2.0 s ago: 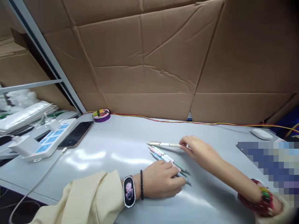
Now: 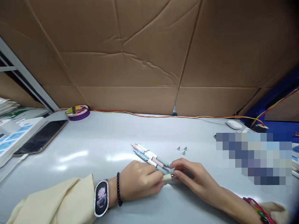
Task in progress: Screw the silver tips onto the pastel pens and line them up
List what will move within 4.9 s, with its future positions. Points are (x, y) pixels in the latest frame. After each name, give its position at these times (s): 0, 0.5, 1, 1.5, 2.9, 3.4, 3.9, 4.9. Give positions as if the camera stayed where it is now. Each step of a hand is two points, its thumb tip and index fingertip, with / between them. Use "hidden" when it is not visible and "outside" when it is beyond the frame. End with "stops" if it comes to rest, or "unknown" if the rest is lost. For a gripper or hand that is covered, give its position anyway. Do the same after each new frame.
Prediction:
cream pen: (165, 177) (165, 171) (165, 170) (166, 174) (169, 177) (162, 177) (160, 176) (157, 170)
pastel blue pen: (151, 162) (151, 162) (151, 162) (151, 162) (151, 162) (151, 162) (164, 170) (157, 165)
pastel pink pen: (150, 157) (150, 157) (150, 157) (150, 157) (150, 157) (150, 157) (159, 162) (156, 162)
pastel green pen: (152, 155) (152, 155) (152, 155) (152, 155) (152, 155) (152, 155) (155, 155) (160, 158)
silver pen tip: (173, 176) (175, 169) (184, 154) (188, 148) (182, 145) stops
left hand: (162, 178)/(156, 181) (160, 174)/(170, 171) (161, 173)/(170, 170) (162, 174)/(167, 173) (163, 171)/(167, 173) (157, 173)/(156, 175) (155, 171)/(155, 173) (159, 175)/(158, 160)
right hand: (175, 173)/(170, 170) (178, 169)/(174, 169) (187, 156)/(185, 156) (192, 146)/(189, 139) (193, 144)/(181, 143) (192, 144)/(181, 144) (192, 142)/(182, 142) (176, 167)/(167, 164)

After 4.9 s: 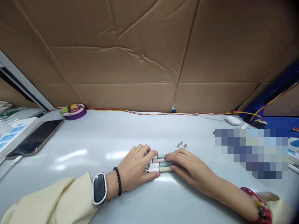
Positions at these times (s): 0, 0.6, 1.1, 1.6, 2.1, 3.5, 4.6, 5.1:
cream pen: (156, 169) (156, 169) (156, 168) (156, 168) (156, 168) (159, 164) (163, 170) (162, 168)
pastel blue pen: (156, 165) (155, 165) (155, 164) (155, 164) (162, 163) hidden (150, 162) (150, 162)
pastel pink pen: (155, 161) (155, 160) (155, 160) (155, 160) (160, 158) (148, 158) stops
pastel green pen: (159, 156) (159, 156) (157, 156) (157, 155) (157, 155) (151, 154) stops
silver pen tip: hidden hidden hidden hidden hidden (181, 158) (181, 168) (182, 166)
left hand: (158, 173)/(157, 158) (157, 173)/(157, 158) (157, 171)/(157, 157) (157, 172)/(157, 157) (158, 176)/(160, 162) (160, 166)/(154, 167) (162, 171)/(154, 171) (161, 170)/(155, 170)
right hand: (175, 165)/(166, 162) (174, 164)/(164, 161) (174, 170)/(167, 168) (176, 170)/(164, 166) (187, 153)/(177, 150) (187, 158)/(190, 160) (184, 162)/(183, 172) (184, 168)/(179, 169)

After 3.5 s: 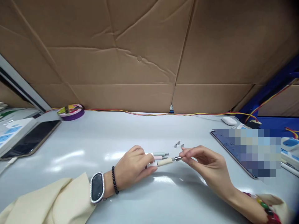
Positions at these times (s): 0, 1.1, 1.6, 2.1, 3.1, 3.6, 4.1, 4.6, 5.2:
cream pen: (156, 164) (159, 170) (158, 167) (158, 168) (166, 180) (165, 181) (164, 180) (166, 182) (166, 183)
silver pen tip: (178, 158) (178, 168) (178, 165) (177, 166) (174, 151) (172, 152) (172, 150) (174, 155) hidden
left hand: (157, 165)/(151, 167) (159, 171)/(151, 171) (158, 170)/(152, 170) (158, 170)/(151, 170) outside/(172, 198) outside/(162, 206) outside/(159, 204) outside/(159, 208) outside/(160, 207)
right hand: (184, 158)/(186, 159) (180, 161)/(179, 172) (180, 168)/(175, 169) (177, 169)/(175, 167) (170, 156)/(164, 161) (168, 158)/(163, 165) (174, 150)/(164, 154) (172, 152)/(172, 161) (172, 152)/(178, 163)

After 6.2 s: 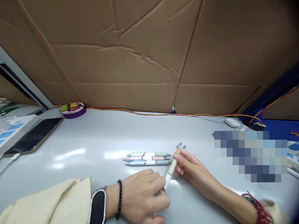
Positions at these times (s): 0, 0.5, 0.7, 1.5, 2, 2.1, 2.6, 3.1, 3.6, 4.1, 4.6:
cream pen: (167, 182) (208, 163) (218, 160) (211, 165) stops
pastel blue pen: (149, 163) (149, 163) (149, 163) (153, 164) (156, 166) (157, 167) (159, 170) (160, 171) (159, 173) (157, 172) (168, 178)
silver pen tip: hidden (204, 132) (198, 132) (195, 137) (192, 142) stops
silver pen tip: (184, 147) (184, 147) (184, 147) (184, 147) (185, 155) (184, 157) (177, 164) (178, 166) (179, 170) (179, 164) (173, 153)
left hand: (165, 223)/(157, 204) (165, 198)/(172, 191) (158, 182)/(165, 182) (151, 163)/(149, 162) (156, 166)/(155, 170) (157, 167)/(156, 171) (157, 170)/(157, 174) (157, 172)/(157, 175) (158, 173)/(156, 176) (159, 173)/(158, 171) outside/(169, 198)
right hand: (173, 152)/(178, 163) (201, 129)/(199, 139) (198, 129)/(199, 137) (184, 146)/(183, 148) (187, 154)/(184, 155) (185, 157)/(182, 158) (178, 166)/(175, 165) (177, 168)/(175, 166) (177, 166)/(181, 175) (175, 176)/(162, 166) (174, 169)/(164, 151)

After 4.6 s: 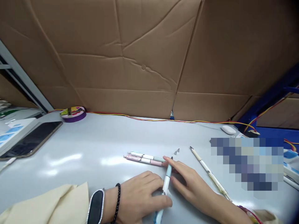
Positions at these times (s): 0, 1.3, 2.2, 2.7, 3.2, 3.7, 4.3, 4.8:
pastel blue pen: (166, 185) (174, 168) (194, 159) stops
pastel pink pen: (146, 161) (146, 161) (155, 172) (159, 170) (160, 172) (161, 176) (162, 176) (162, 178)
silver pen tip: (171, 159) (181, 145) (181, 140) stops
silver pen tip: (175, 153) (175, 153) (176, 152) (176, 162) (169, 171) (169, 175) stops
left hand: outside/(167, 206) (164, 219)/(173, 190) (158, 174)/(151, 175) (155, 173)/(158, 172) (155, 175)/(159, 175) (156, 178)/(159, 178) (156, 180)/(159, 178) (156, 181)/(158, 179)
right hand: (172, 176)/(162, 157) (180, 182)/(171, 172) (183, 152)/(177, 148) (180, 162)/(177, 162) (174, 171)/(171, 172) (174, 173)/(172, 175) (173, 178)/(169, 176) (172, 179)/(169, 181)

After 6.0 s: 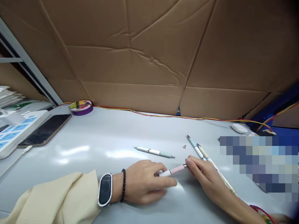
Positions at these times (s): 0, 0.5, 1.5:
pastel pink pen: (166, 174) (174, 186) (169, 181)
silver pen tip: (185, 166) (187, 165) (180, 157)
left hand: (163, 193)/(174, 185) outside/(170, 208) outside/(158, 201)
right hand: (185, 160)/(195, 175) (186, 155)/(194, 173) (179, 167)/(180, 177)

